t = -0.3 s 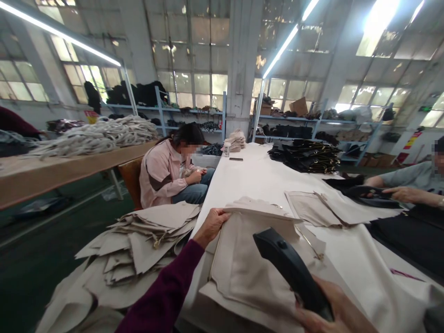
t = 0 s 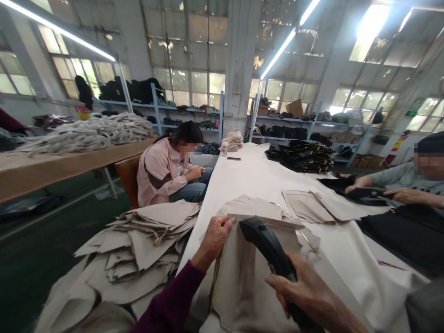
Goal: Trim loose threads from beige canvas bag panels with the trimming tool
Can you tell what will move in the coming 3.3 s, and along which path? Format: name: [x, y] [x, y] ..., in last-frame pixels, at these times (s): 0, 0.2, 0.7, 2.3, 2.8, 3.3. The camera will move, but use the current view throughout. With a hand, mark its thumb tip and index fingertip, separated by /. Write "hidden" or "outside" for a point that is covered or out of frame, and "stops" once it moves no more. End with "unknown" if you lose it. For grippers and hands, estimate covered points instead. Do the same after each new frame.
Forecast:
black handheld thread trimmer: [272, 250] [273, 245] [283, 272] hidden hidden hidden
beige canvas bag panel with zipper: [246, 270] [247, 286] [261, 307] [261, 239] [261, 234] [256, 231]
left hand: [236, 220]/[237, 227] [236, 230]/[237, 240] [246, 241]/[249, 246] [274, 313]/[288, 307] [267, 265]/[268, 268] [261, 261]/[261, 260]
right hand: [265, 275]/[275, 276] [265, 267]/[276, 269] [279, 309]/[286, 306] unknown

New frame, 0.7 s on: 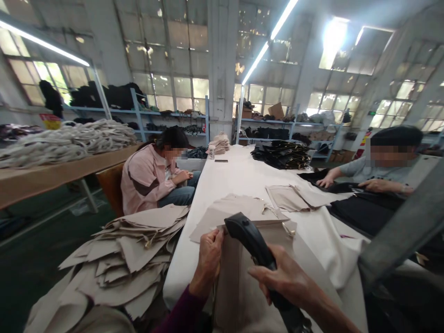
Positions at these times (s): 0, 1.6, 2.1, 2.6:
beige canvas bag panel with zipper: [241, 276] [244, 227] [243, 223] [240, 221]
left hand: [228, 227]/[232, 232] [256, 284]/[267, 278] [248, 247]/[249, 249] [245, 246]/[245, 245]

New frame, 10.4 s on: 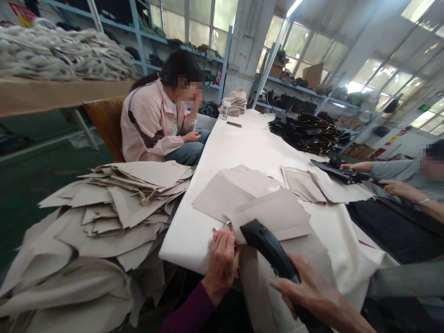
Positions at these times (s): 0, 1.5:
black handheld thread trimmer: [273, 252] [384, 256]
beige canvas bag panel with zipper: [271, 240] [284, 257]
right hand: [273, 277]/[275, 274] [376, 269]/[379, 285]

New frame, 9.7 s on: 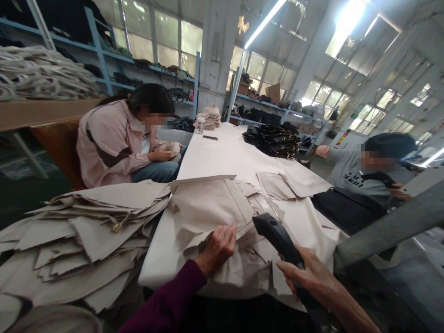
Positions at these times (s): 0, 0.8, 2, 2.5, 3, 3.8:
black handheld thread trimmer: [281, 240] [315, 261] [316, 279] [295, 258] [291, 252] [284, 243]
beige canvas bag panel with zipper: [207, 217] [212, 216] [205, 207] [214, 226] [216, 252] [234, 268]
left hand: [230, 235]/[237, 227] [228, 209]/[227, 221] [230, 222]/[235, 219] [226, 211]/[226, 194] [217, 224]/[218, 201] [238, 237]/[239, 214]
right hand: [275, 256]/[285, 266] [313, 288]/[317, 296] [319, 316]/[319, 318] [299, 299]/[296, 293] unknown

